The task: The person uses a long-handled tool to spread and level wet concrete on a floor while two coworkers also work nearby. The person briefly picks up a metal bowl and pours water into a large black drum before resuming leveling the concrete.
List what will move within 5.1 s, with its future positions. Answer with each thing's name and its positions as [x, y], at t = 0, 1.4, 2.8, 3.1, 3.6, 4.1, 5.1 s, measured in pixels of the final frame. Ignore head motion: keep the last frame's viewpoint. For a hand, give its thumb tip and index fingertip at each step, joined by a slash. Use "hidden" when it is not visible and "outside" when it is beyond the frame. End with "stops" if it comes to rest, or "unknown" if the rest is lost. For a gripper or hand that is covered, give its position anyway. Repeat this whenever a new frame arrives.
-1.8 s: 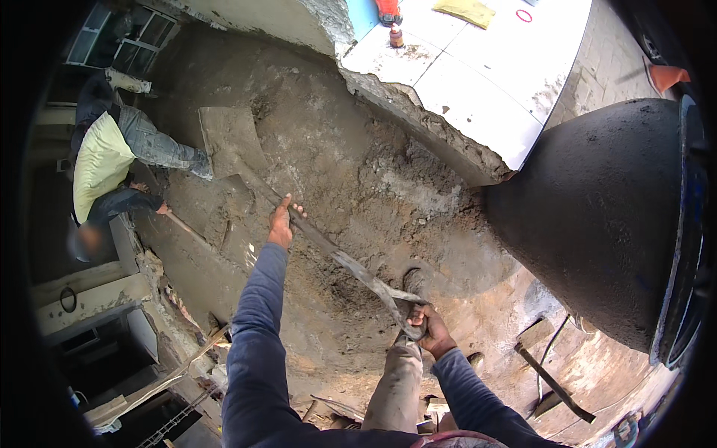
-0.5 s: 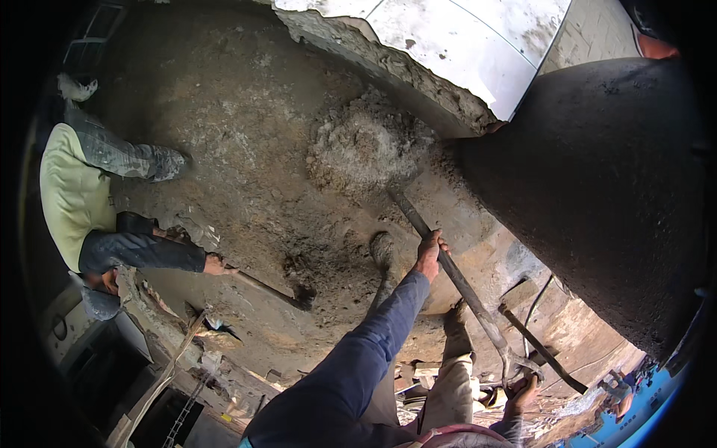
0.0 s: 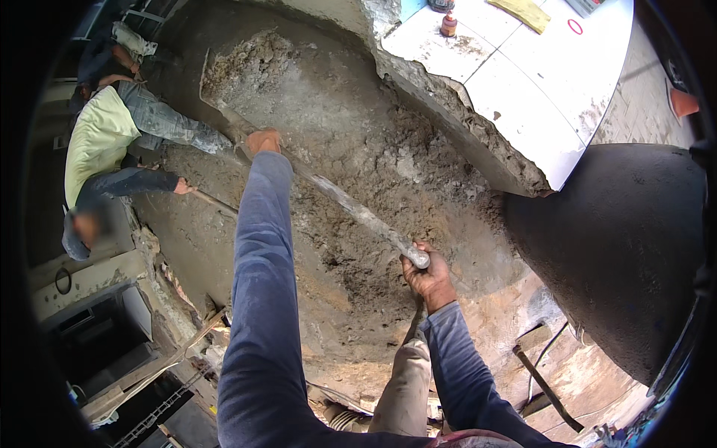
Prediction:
long-handled shovel with D-grip: [294, 164] [488, 368] [461, 301] [426, 278] [265, 258] [402, 370] [439, 336]
left hand: [269, 136]/[266, 143] [498, 357]/[496, 364] [461, 282]/[463, 285] [419, 255]/[420, 264] [249, 239]/[252, 244] [387, 337]/[389, 346] [438, 316]/[438, 324]
right hand: [420, 244]/[419, 247] outside [553, 378]/[548, 384] [533, 351]/[530, 356] [384, 275]/[384, 279] [526, 427]/[523, 432] [524, 422]/[519, 429]

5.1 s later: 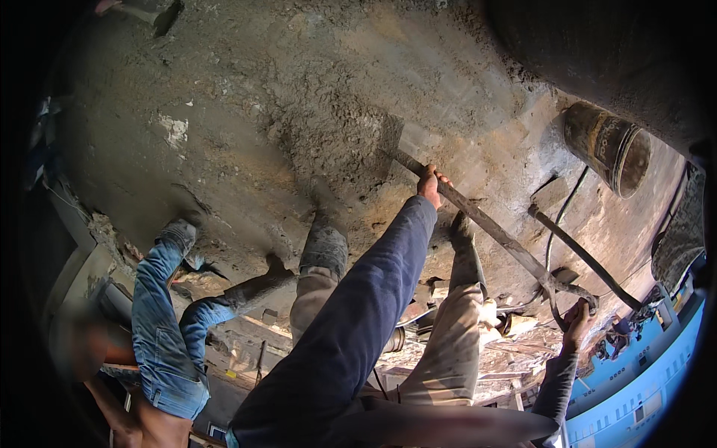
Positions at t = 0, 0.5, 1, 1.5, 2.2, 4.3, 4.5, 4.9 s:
long-handled shovel with D-grip: [444, 189] [284, 190] [165, 236] [505, 279] [392, 137] [427, 258] [378, 245] [352, 248]
left hand: [434, 165]/[436, 176] [280, 166]/[284, 173] [168, 207]/[172, 209] [505, 258]/[504, 266] [381, 108]/[382, 118] [431, 237]/[433, 246] [378, 218]/[380, 230] [352, 220]/[354, 229]
right hand: [585, 302]/[581, 312] [460, 282]/[457, 292] [326, 280]/[325, 286] [573, 383]/[569, 388] [536, 266]/[533, 270] [525, 371]/[520, 378] [486, 376]/[480, 380] [443, 385]/[439, 390]

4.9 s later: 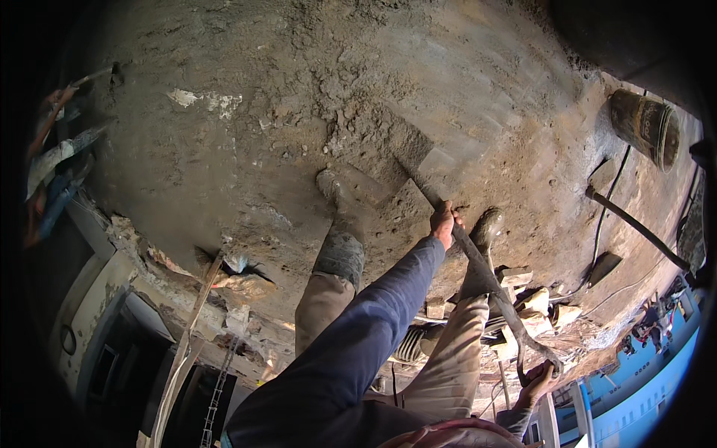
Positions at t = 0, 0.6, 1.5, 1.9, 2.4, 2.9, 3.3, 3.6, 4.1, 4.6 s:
long-handled shovel with D-grip: [455, 227] [372, 174] [439, 220] [501, 194] [284, 39] [132, 41] [516, 149] [590, 179] [557, 36] outside
left hand: [450, 199]/[452, 209] [362, 146]/[366, 155] [423, 189]/[422, 200] [497, 174]/[496, 181] [285, 36]/[283, 43] [123, 36]/[135, 38] [479, 124]/[479, 134] [582, 164]/[581, 169] [540, 30]/[542, 32] outside
right hand: [551, 362]/[546, 368] [532, 292]/[529, 304] [573, 346]/[571, 351] [607, 338]/[602, 346] [468, 228]/[485, 219] [320, 304]/[308, 275] [610, 325]/[612, 326] [639, 338]/[635, 340] [679, 191]/[677, 195] [595, 104]/[602, 103]

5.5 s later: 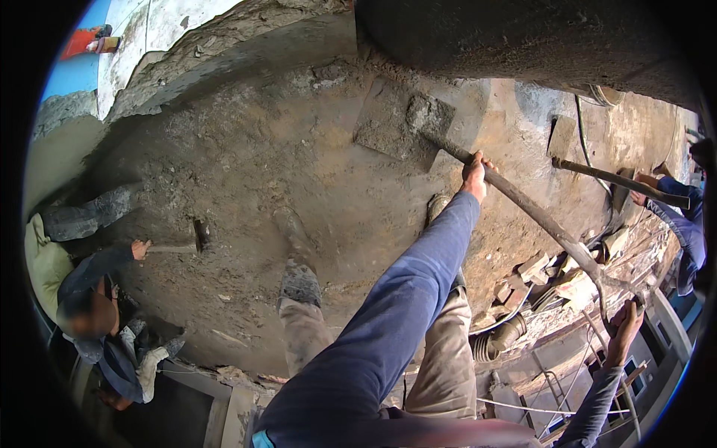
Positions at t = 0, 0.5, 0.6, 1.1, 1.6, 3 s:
long-handled shovel with D-grip: [488, 175] [307, 130] [297, 147] [158, 240] [466, 228] [326, 250]
left hand: [478, 149]/[479, 158] [311, 113]/[310, 117] [303, 126]/[302, 133] [142, 193]/[150, 197] [458, 200]/[460, 209] [322, 216]/[323, 227]
right hand: [634, 300]/[629, 308] [556, 183]/[558, 190] [536, 231]/[537, 235] [330, 394]/[317, 386] [616, 343]/[610, 353] [523, 366]/[519, 371]

